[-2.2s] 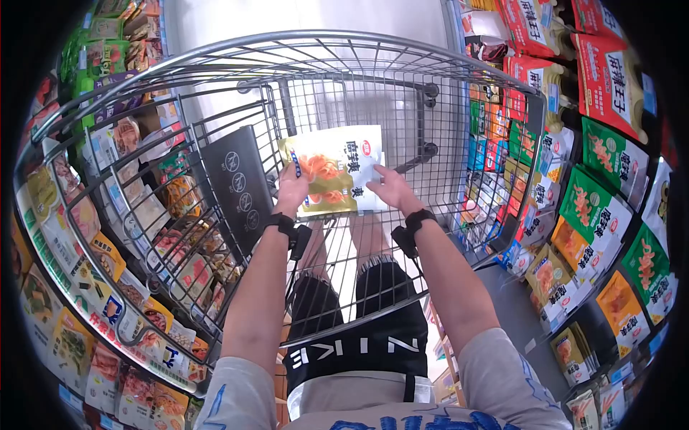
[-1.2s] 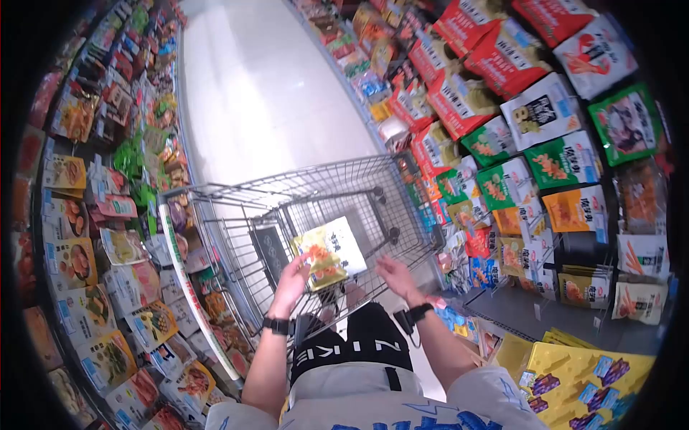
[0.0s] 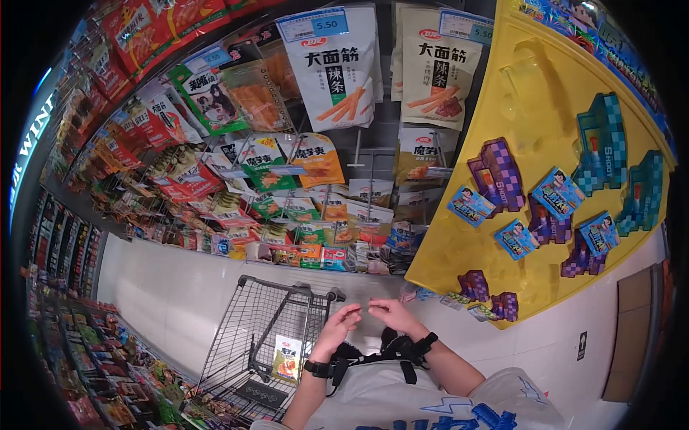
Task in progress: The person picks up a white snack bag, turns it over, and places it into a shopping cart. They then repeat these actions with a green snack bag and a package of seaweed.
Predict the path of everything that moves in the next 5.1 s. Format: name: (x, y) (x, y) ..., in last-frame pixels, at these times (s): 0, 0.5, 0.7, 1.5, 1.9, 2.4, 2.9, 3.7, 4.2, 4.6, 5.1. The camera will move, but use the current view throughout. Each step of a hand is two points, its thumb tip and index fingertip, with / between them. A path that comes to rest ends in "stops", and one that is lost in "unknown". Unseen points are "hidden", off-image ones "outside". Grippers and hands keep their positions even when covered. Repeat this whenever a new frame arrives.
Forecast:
orange and white snack bag: (317, 160) (317, 160) (317, 160) (317, 160) (317, 160) (315, 160) (307, 195) (325, 253) (349, 264) (346, 252) (320, 246)
left hand: (355, 315)/(359, 306) (340, 273)/(345, 264) (331, 256)/(337, 250) (304, 239)/(311, 232) (293, 201)/(296, 192) (298, 173)/(287, 160) (289, 202)/(289, 196) (302, 258)/(302, 248) (344, 300)/(324, 277) (336, 295)/(319, 268) (295, 291)/(283, 259)
right hand: (370, 310)/(368, 304) (356, 286)/(354, 280) (346, 272)/(347, 267) (328, 259)/(328, 252) (328, 192)/(338, 179) (326, 167)/(336, 160) (319, 194)/(320, 196) (340, 283)/(337, 274) (362, 300)/(355, 297) (360, 291)/(352, 285) (328, 290)/(321, 282)

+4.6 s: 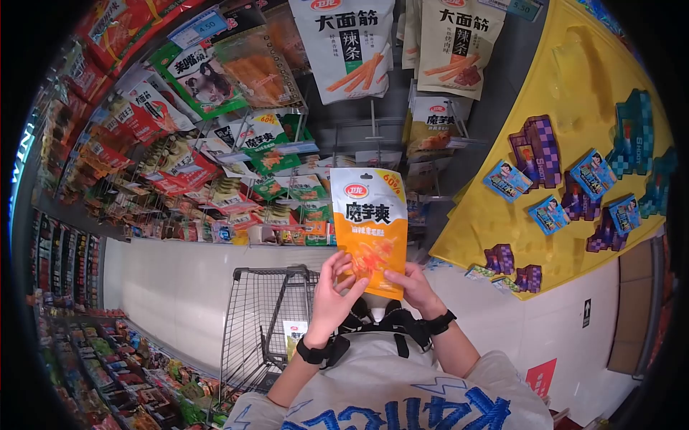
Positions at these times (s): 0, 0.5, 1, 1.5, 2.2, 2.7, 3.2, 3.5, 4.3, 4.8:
orange and white snack bag: (369, 232) (340, 228) (322, 229) (302, 229) (267, 237) (302, 249) (316, 226) stops
left hand: (365, 280)/(343, 253) (322, 282)/(303, 247) (299, 292)/(282, 251) (278, 298)/(260, 257) (267, 271)/(278, 259) (287, 278)/(302, 266) (271, 273)/(280, 261) (278, 279)/(281, 263) (295, 287)/(291, 263) (286, 290)/(284, 268)
right hand: (388, 273)/(378, 267) (356, 276)/(347, 267) (335, 275)/(328, 265) (315, 278)/(308, 264) (299, 293)/(289, 273) (316, 280)/(314, 265) (333, 272)/(331, 257) stops

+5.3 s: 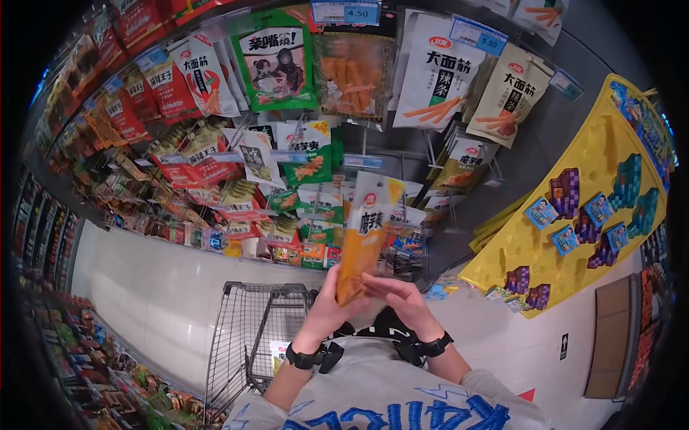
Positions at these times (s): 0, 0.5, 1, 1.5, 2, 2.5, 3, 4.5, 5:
orange and white snack bag: (366, 239) (355, 239) (371, 245) (370, 247) (369, 248) (375, 279) (368, 258) (363, 269) (378, 254)
left hand: (364, 297)/(358, 269) (335, 278)/(345, 267) (351, 279)/(350, 265) (353, 278)/(348, 268) (350, 279)/(346, 269) (348, 282)/(340, 268) (343, 281)/(336, 268) (313, 266)/(334, 258) (381, 290)/(351, 270)
right hand: (383, 294)/(370, 280) (412, 260)/(406, 252) (394, 273)/(389, 263) (393, 276)/(388, 267) (391, 278)/(386, 270) (387, 281)/(385, 272) (380, 282)/(381, 264) (389, 262)/(377, 260) (407, 263)/(402, 235)

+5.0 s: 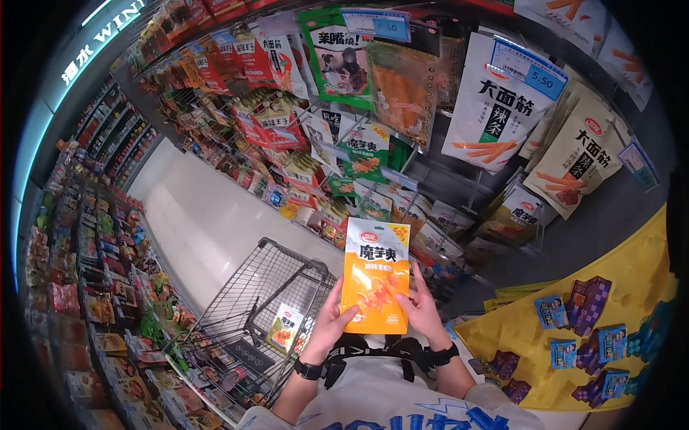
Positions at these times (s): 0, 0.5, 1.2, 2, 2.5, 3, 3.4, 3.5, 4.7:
orange and white snack bag: (376, 275) (323, 302) (212, 366) (216, 330) (246, 318) (258, 316) (258, 314) (258, 314) (219, 269)
wire shopping cart: (258, 322) (258, 322) (258, 322) (258, 322) (258, 322) (258, 322) (258, 322) (258, 322) (209, 311)
left hand: (358, 309)/(345, 278) (306, 337)/(308, 325) (214, 401)/(213, 392) (221, 353)/(223, 354) (252, 337)/(248, 338) (259, 332)/(256, 331) (268, 336)/(263, 333) (268, 336)/(266, 335) (275, 372)/(270, 362)
right hand: (399, 297)/(411, 268) (354, 322)/(347, 311) (219, 381)/(215, 372) (234, 307)/(235, 303) (277, 311)/(279, 307) (286, 311)/(287, 307) (284, 308)/(286, 306) (286, 309)/(288, 306) (298, 330)/(297, 323)

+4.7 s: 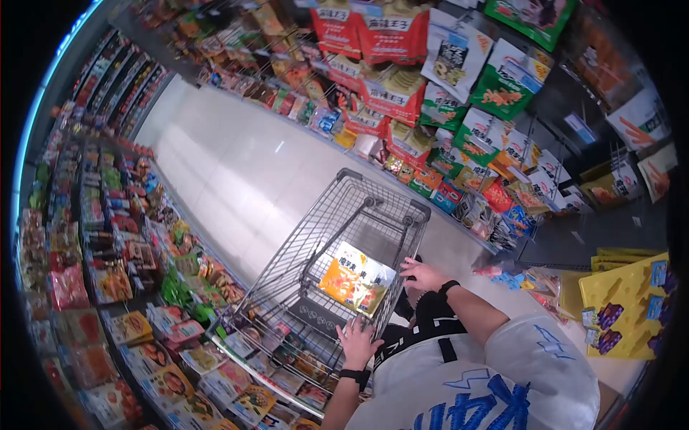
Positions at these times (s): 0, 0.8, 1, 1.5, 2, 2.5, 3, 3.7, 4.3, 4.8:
green and white snack bag: (510, 81) (510, 81) (510, 81) (510, 81) (510, 81) (510, 81) (504, 88) (507, 104) (498, 142) (496, 151)
wire shopping cart: (334, 285) (305, 249) (294, 235) (273, 210) (281, 193) (282, 181) stops
left hand: (382, 342)/(374, 330) (340, 314)/(326, 305) (334, 291)/(324, 282) (305, 248)/(291, 256) (300, 221)/(290, 219) (468, 109)/(460, 98) (495, 105)/(491, 96) (478, 127)/(464, 108) (475, 153)/(477, 150) (468, 166)/(472, 162)
right hand: (406, 285)/(402, 276) (387, 271)/(377, 251) (419, 253)/(420, 249) (455, 228)/(454, 228) (474, 183)/(471, 180) (529, 117)/(538, 113) (515, 108)/(516, 103) (536, 121)/(531, 123) (508, 164)/(506, 157) (496, 184)/(492, 174)

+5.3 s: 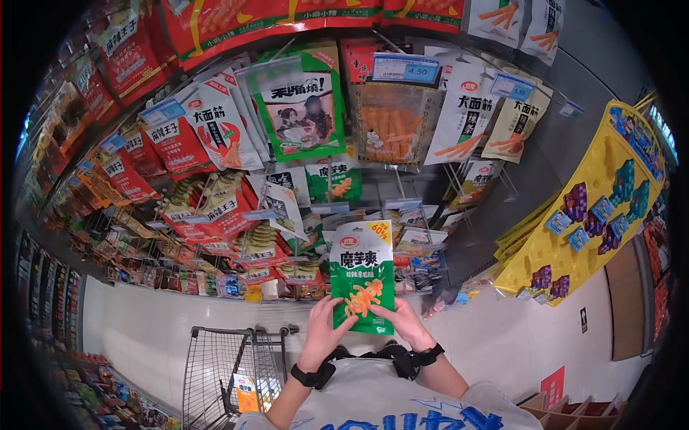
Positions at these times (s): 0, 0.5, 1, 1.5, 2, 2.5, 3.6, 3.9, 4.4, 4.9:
green and white snack bag: (363, 276) (329, 288) (326, 286) (315, 296) (318, 295) (321, 294) (309, 304) (310, 303) (310, 300) (318, 338)
left hand: (354, 320)/(340, 301) (361, 332)/(354, 307) (335, 333)/(339, 316) (312, 338)/(312, 318) (295, 321)/(289, 309) (319, 339)/(314, 320) (296, 329)/(295, 316) stops
right hand: (375, 307)/(369, 301) (371, 318)/(359, 305) (361, 314)/(353, 304) (333, 327)/(326, 318) unknown

